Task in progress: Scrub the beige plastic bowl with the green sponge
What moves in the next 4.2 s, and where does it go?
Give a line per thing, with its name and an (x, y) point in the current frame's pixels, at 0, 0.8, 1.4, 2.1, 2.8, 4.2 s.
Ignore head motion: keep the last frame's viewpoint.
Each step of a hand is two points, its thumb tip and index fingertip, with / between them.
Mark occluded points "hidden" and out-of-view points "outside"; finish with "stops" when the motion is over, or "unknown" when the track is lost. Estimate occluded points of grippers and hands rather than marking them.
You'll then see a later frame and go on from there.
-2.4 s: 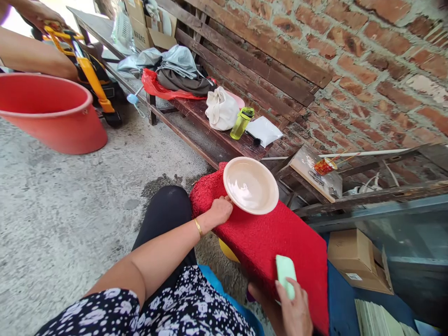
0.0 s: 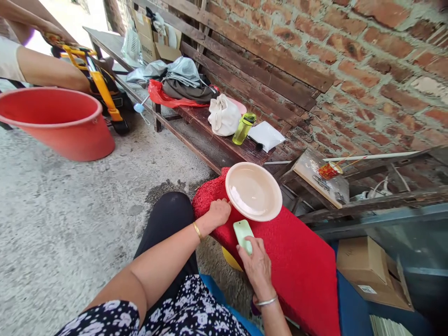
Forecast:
light green scrub brush: (244, 234) (297, 280) (322, 312) (318, 307) hidden (287, 252)
left hand: (225, 208)/(227, 208) (250, 239)/(252, 232) (250, 237)/(252, 232) (249, 236)/(251, 231) (250, 237)/(249, 233) (243, 231)/(247, 230)
right hand: (244, 246)/(246, 241) (290, 285)/(294, 284) (313, 309)/(315, 312) (310, 311)/(314, 313) unknown

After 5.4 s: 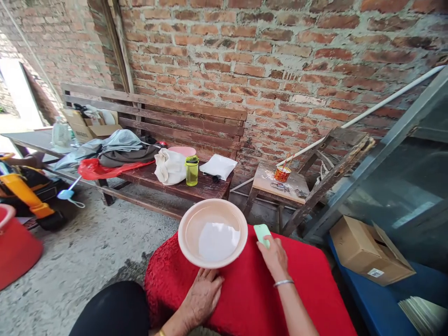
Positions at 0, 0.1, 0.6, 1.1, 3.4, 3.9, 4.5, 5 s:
light green scrub brush: (262, 234) (254, 230) (316, 247) (334, 263) (310, 271) (272, 249) (290, 238) (275, 263)
right hand: (261, 243)/(264, 240) (253, 238)/(255, 236) (314, 249)/(319, 251) (331, 264)/(334, 267) (308, 274)/(309, 272) (268, 252)/(272, 250) (288, 244)/(292, 243) (277, 273)/(280, 267)

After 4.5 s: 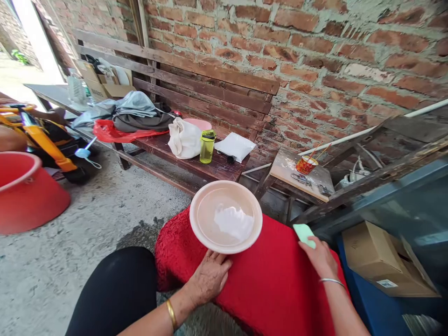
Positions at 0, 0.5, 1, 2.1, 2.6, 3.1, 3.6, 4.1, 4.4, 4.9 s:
light green scrub brush: (305, 235) (285, 257) (349, 314) (336, 316) (267, 291) (208, 270) (238, 286) (230, 287) (225, 287) (244, 284)
left hand: (224, 271)/(231, 266) (223, 267)/(230, 264) (224, 266)/(231, 264) (226, 269)/(231, 264) (188, 215)/(187, 206) (201, 213)/(204, 209) stops
right hand: (302, 241)/(306, 240) (287, 268)/(290, 262) (344, 318)/(348, 317) (332, 325)/(335, 318) unknown

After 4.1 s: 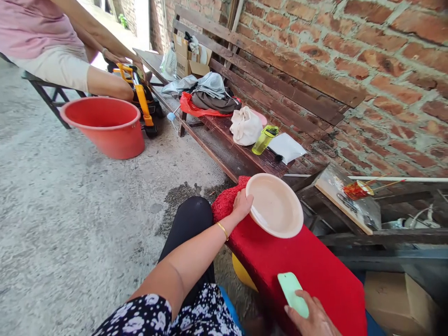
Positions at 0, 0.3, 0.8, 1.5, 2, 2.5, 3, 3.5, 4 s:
light green scrub brush: (263, 260) (259, 258) (276, 264) (298, 304) outside outside outside outside outside

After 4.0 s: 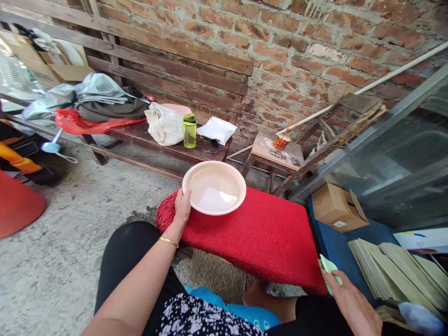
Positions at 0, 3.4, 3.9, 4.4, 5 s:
light green scrub brush: (329, 272) (328, 266) (323, 262) (318, 259) (245, 219)
right hand: (318, 264)/(321, 265) (333, 266)/(324, 257) unknown

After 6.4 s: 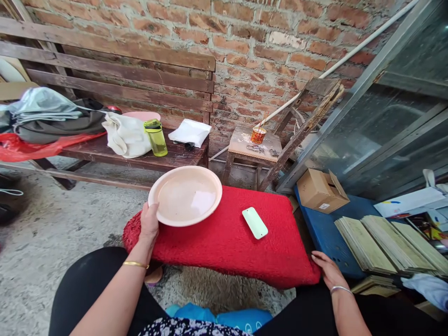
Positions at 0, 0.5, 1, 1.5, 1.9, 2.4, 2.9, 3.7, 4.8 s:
light green scrub brush: (255, 223) (255, 223) (255, 223) (256, 222) (240, 225) (246, 196) (287, 202) (288, 217) (304, 227)
right hand: (312, 255)/(315, 253) (296, 241)/(296, 247) (303, 249)/(302, 247) (251, 228)/(257, 223) (236, 234)/(237, 224) (238, 201)/(243, 195) (275, 203)/(281, 201) (277, 220)/(283, 218) (294, 227)/(299, 227)

